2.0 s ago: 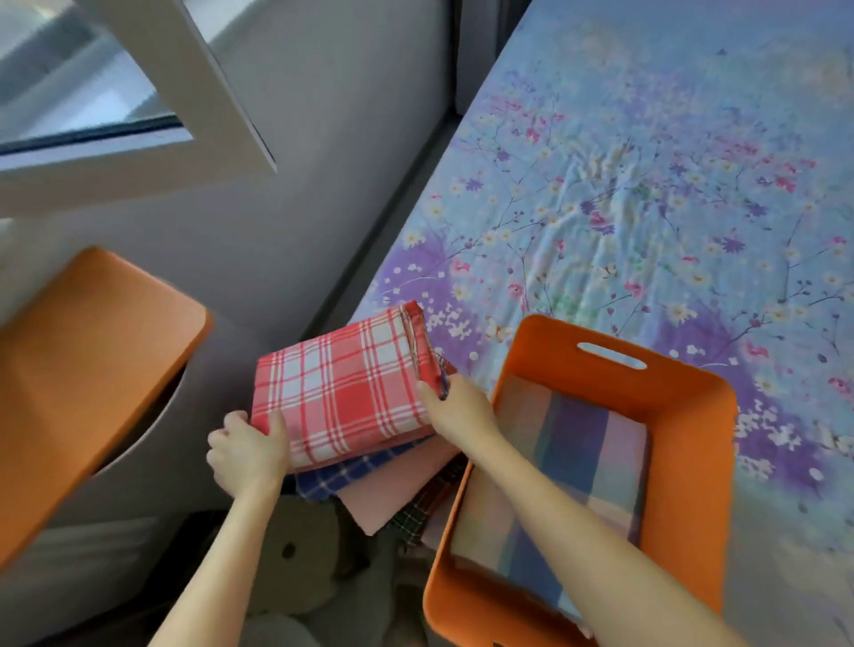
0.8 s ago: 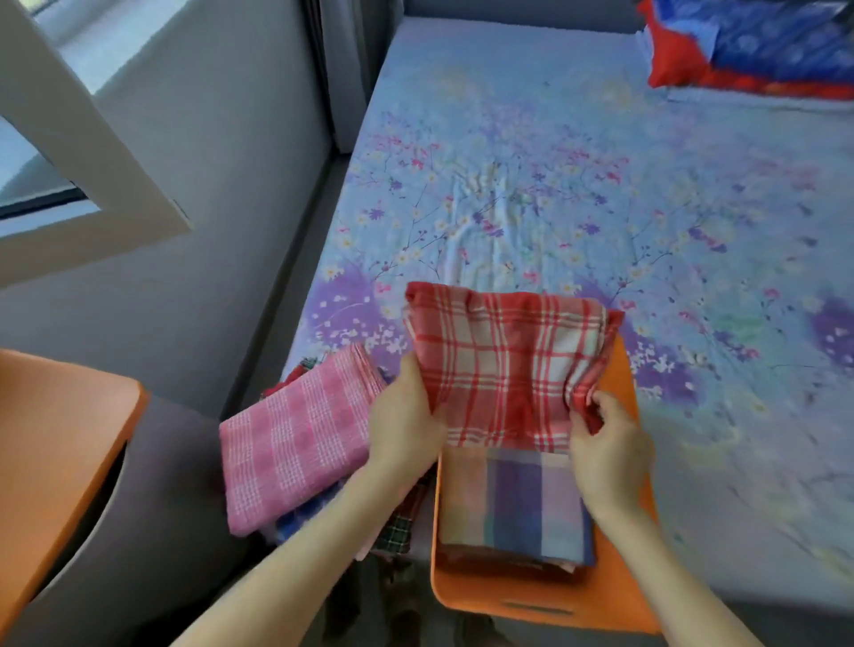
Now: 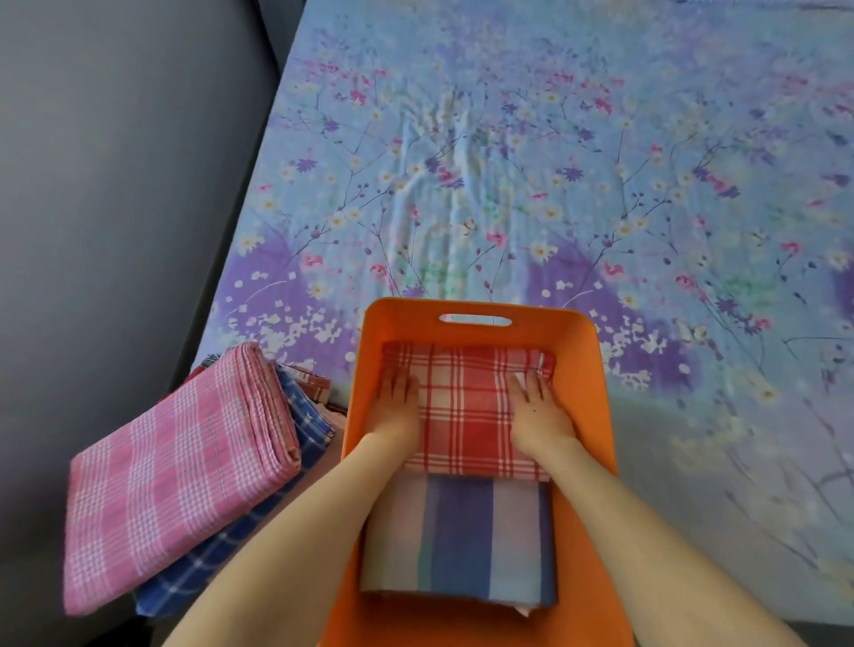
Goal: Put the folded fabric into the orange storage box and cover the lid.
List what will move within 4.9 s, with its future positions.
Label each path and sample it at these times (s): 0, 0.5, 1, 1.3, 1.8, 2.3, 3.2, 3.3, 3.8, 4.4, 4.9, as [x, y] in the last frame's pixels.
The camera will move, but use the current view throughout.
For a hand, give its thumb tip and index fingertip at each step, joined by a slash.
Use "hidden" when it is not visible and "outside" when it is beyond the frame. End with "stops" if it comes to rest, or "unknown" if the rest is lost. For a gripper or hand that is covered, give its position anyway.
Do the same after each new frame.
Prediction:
red and white plaid fabric: [467, 410] [452, 425] [452, 425] [452, 425] [452, 425] [452, 425] [452, 425] [452, 425] [452, 425] hidden hidden
pink plaid fabric: [176, 474] [176, 474] [170, 463] [166, 448] [469, 560] [461, 555] [467, 562] stops
blue checked fabric: [233, 534] [233, 534] [233, 534] [233, 534] [233, 534] [233, 534] [236, 473] [223, 473] [370, 348] [463, 406] [469, 401]
left hand: [412, 410]/[409, 367] [177, 426]/[191, 411] [82, 519]/[100, 533] outside/[33, 472] [393, 549]/[385, 535] [375, 581]/[417, 500] [147, 522]/[171, 545] [136, 518]/[152, 539] [237, 370]/[225, 359] [428, 442]/[422, 390] [432, 387]/[429, 364]
right hand: [523, 417]/[515, 370] [295, 422]/[303, 413] [223, 431]/[234, 431] [289, 460]/[285, 419] [559, 592]/[560, 553] [522, 592]/[497, 498] [297, 419]/[322, 408] [294, 415]/[306, 413] [498, 391]/[504, 365] [507, 425]/[505, 388] [483, 415]/[499, 376]

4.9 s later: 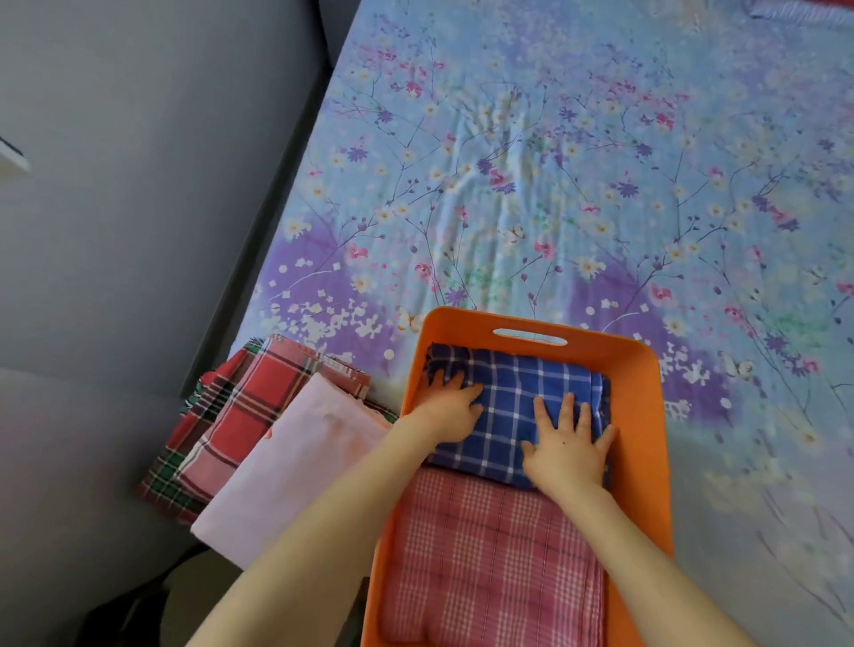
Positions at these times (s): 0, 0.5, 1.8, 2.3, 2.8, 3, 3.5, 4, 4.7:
plain light pink fabric: [287, 474] [322, 484] [517, 568] [507, 568] [496, 575] stops
red plaid fabric with black stripes: [251, 414] [251, 414] [251, 414] [251, 414] [265, 437] [264, 434] [258, 418] [462, 376] [531, 421]
left hand: [479, 399]/[475, 374] [198, 484]/[188, 501] [439, 570]/[429, 493] [444, 599]/[477, 511] [229, 485]/[219, 499] [232, 477]/[252, 510] [209, 441]/[219, 452] [355, 373]/[327, 353] [484, 399]/[470, 351]
right hand: [526, 432]/[543, 394] [323, 424]/[334, 378] [596, 626]/[609, 588] [556, 620]/[562, 536] [327, 420]/[333, 390] [306, 403]/[344, 384] [296, 372]/[324, 364] [549, 434]/[607, 407] [599, 461]/[646, 423]

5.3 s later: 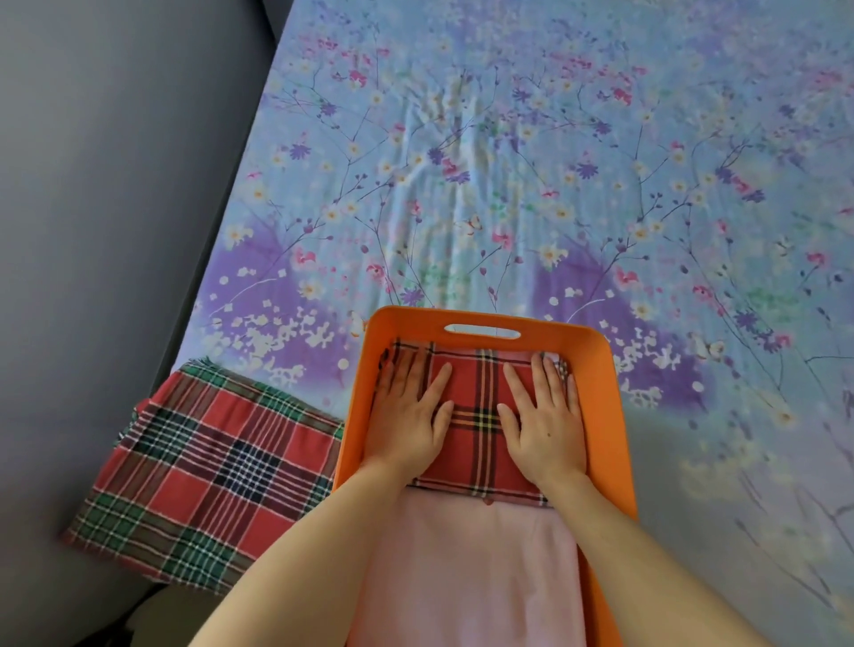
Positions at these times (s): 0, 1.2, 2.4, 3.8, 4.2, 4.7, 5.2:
red plaid fabric with black stripes: [474, 423] [473, 440] [473, 440] hidden hidden hidden hidden
red and green tartan fabric: [213, 474] [217, 487] hidden [481, 469] [478, 439] [477, 428] [476, 526]
left hand: [450, 396]/[443, 360] [248, 562]/[245, 569] unknown
right hand: [504, 395]/[512, 369] [213, 535]/[213, 510] unknown

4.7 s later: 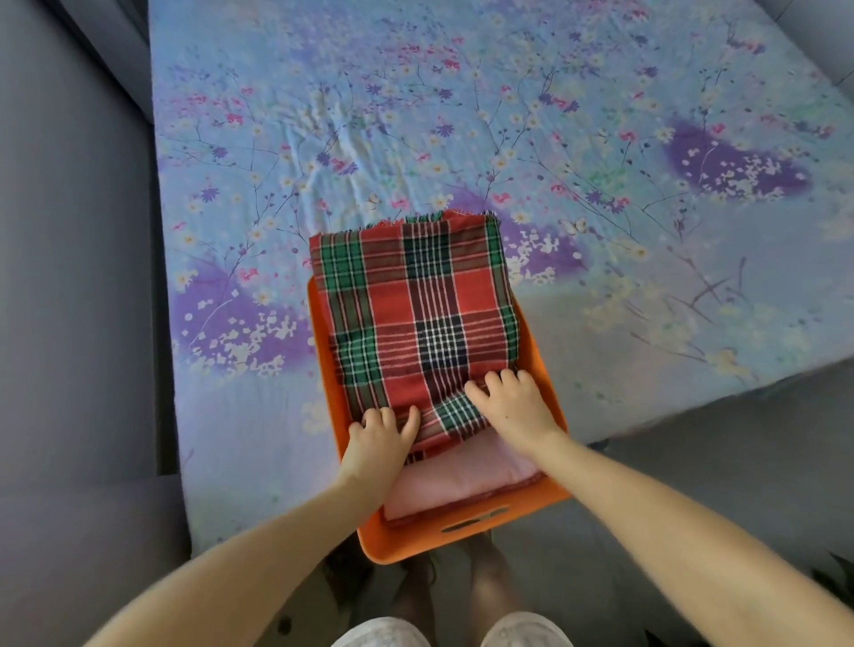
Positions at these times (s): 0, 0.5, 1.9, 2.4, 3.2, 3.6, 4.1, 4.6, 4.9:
red and green tartan fabric: [420, 331] [444, 394] [446, 397] [434, 368] [434, 368] [434, 368] [434, 368] hidden hidden
orange box lid: outside outside outside outside outside outside [353, 369] [437, 391] [430, 394]
left hand: [382, 444]/[413, 396] [397, 507]/[404, 450] [387, 309]/[381, 291] [188, 491]/[182, 471] outside outside [286, 478]/[258, 470] [373, 488]/[348, 470] [369, 482]/[340, 472]
right hand: [514, 415]/[490, 399] [549, 475]/[498, 450] [427, 305]/[434, 284] [232, 433]/[231, 429] outside [7, 639]/outside [488, 441]/[498, 410] [539, 470]/[556, 434] [531, 461]/[551, 429]

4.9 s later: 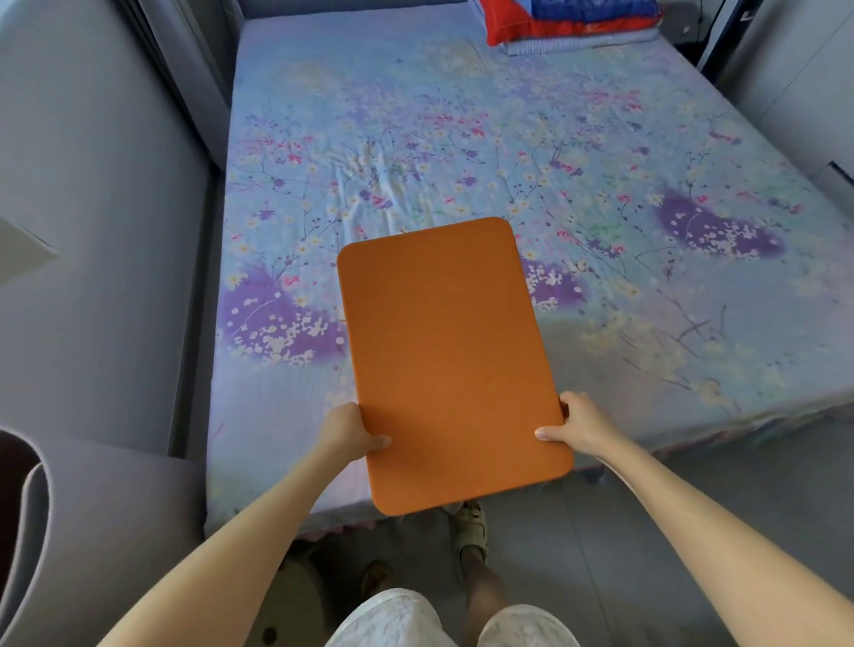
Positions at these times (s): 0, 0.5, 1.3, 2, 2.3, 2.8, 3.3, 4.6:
orange box lid: [450, 360] [462, 364] [460, 366] [460, 364] [457, 360] [454, 357] [440, 334] [254, 366]
left hand: [391, 435]/[367, 424] [398, 430]/[378, 422] [388, 433]/[368, 433] [391, 428]/[372, 426] [389, 423]/[373, 424] [362, 289]/[353, 293] [349, 268]/[356, 279] [165, 353]/[181, 386]
right hand: [529, 431]/[548, 409] [543, 433]/[560, 419] [544, 414]/[556, 411] [545, 414]/[554, 410] [536, 406]/[543, 401] [491, 267]/[490, 271] [470, 243]/[472, 262] [314, 291]/[337, 317]

